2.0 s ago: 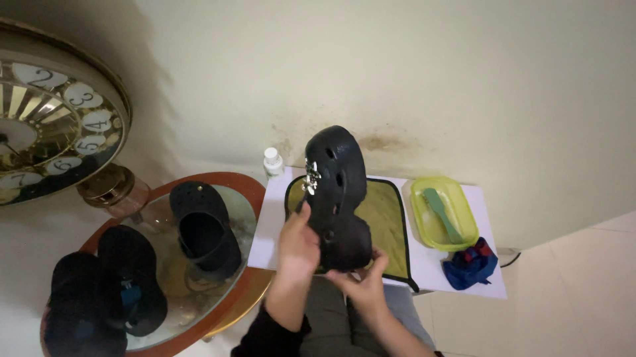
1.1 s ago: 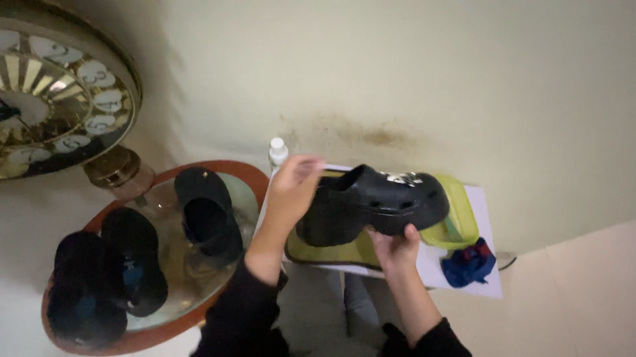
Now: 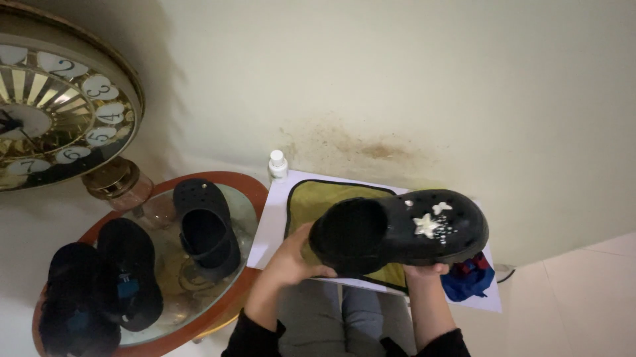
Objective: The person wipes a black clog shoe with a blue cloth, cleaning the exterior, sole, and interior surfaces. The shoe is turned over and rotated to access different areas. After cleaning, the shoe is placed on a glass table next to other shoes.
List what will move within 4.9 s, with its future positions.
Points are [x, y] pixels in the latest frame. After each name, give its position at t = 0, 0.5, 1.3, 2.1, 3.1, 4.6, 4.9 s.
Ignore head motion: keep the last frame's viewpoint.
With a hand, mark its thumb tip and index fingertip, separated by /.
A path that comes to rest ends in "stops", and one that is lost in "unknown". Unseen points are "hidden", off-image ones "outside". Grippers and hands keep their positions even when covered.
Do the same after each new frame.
black clog with star charms: [397, 231] [377, 234] [352, 232] [351, 250] [347, 251] [342, 254] [339, 254]
blue and red cloth: [468, 279] [468, 279] [462, 271] [370, 244] [402, 224] [391, 232] [420, 211]
left hand: [337, 277]/[326, 227] [326, 220]/[328, 213] [325, 233]/[329, 232] [328, 238]/[333, 242] [328, 237]/[329, 241] [309, 245]/[315, 249] [312, 244]/[317, 254]
right hand: [424, 234]/[426, 205] [393, 263]/[420, 213] [452, 282]/[471, 272] [392, 251]/[362, 242] [407, 227]/[389, 219] [390, 236]/[387, 228] [432, 219]/[418, 206]

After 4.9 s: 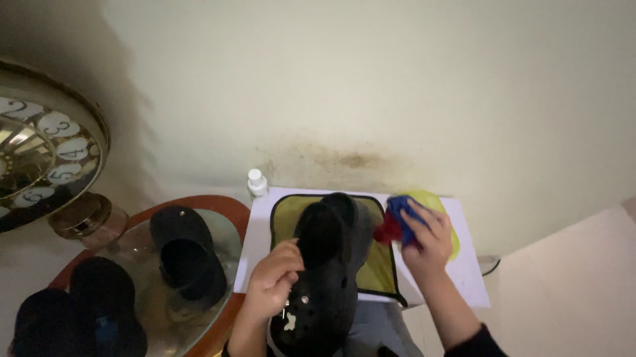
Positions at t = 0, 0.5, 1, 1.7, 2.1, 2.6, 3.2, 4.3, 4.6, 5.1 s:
black clog with star charms: [323, 275] [306, 285] [303, 256] [322, 230] [339, 233] [354, 236] [334, 245] [114, 276] [126, 268] [143, 268]
blue and red cloth: [399, 221] [402, 227] [496, 254] [443, 271] [455, 271] [455, 271] [455, 271] hidden hidden hidden
left hand: [295, 268]/[301, 276] [266, 284]/[275, 285] [294, 234]/[289, 252] [309, 218]/[303, 215] [332, 226]/[321, 225] [305, 237]/[299, 225] [311, 307]/[279, 253] [152, 311]/[82, 338] [157, 303]/[91, 325] [163, 300]/[99, 322]
right hand: [413, 228]/[398, 216] [410, 239]/[400, 219] [491, 261]/[499, 251] [453, 274]/[466, 263] [394, 237]/[395, 230] [392, 222]/[400, 223] [384, 219]/[380, 224] [88, 226]/[99, 219] [105, 219]/[110, 217] [127, 218]/[139, 216]

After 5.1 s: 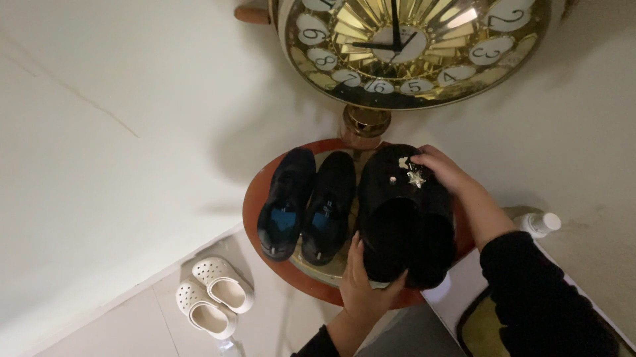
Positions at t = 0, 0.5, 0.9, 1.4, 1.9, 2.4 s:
left hand: [406, 268]/[360, 242] [396, 270]/[352, 243] [392, 271]/[358, 245] [392, 266]/[354, 238] [392, 281]/[349, 246] [385, 271]/[349, 245]
right hand: [413, 157]/[411, 157] [398, 163]/[396, 163] [397, 169]/[401, 166] [386, 172]/[408, 165] [479, 168]/[470, 162] [462, 186]/[460, 189]

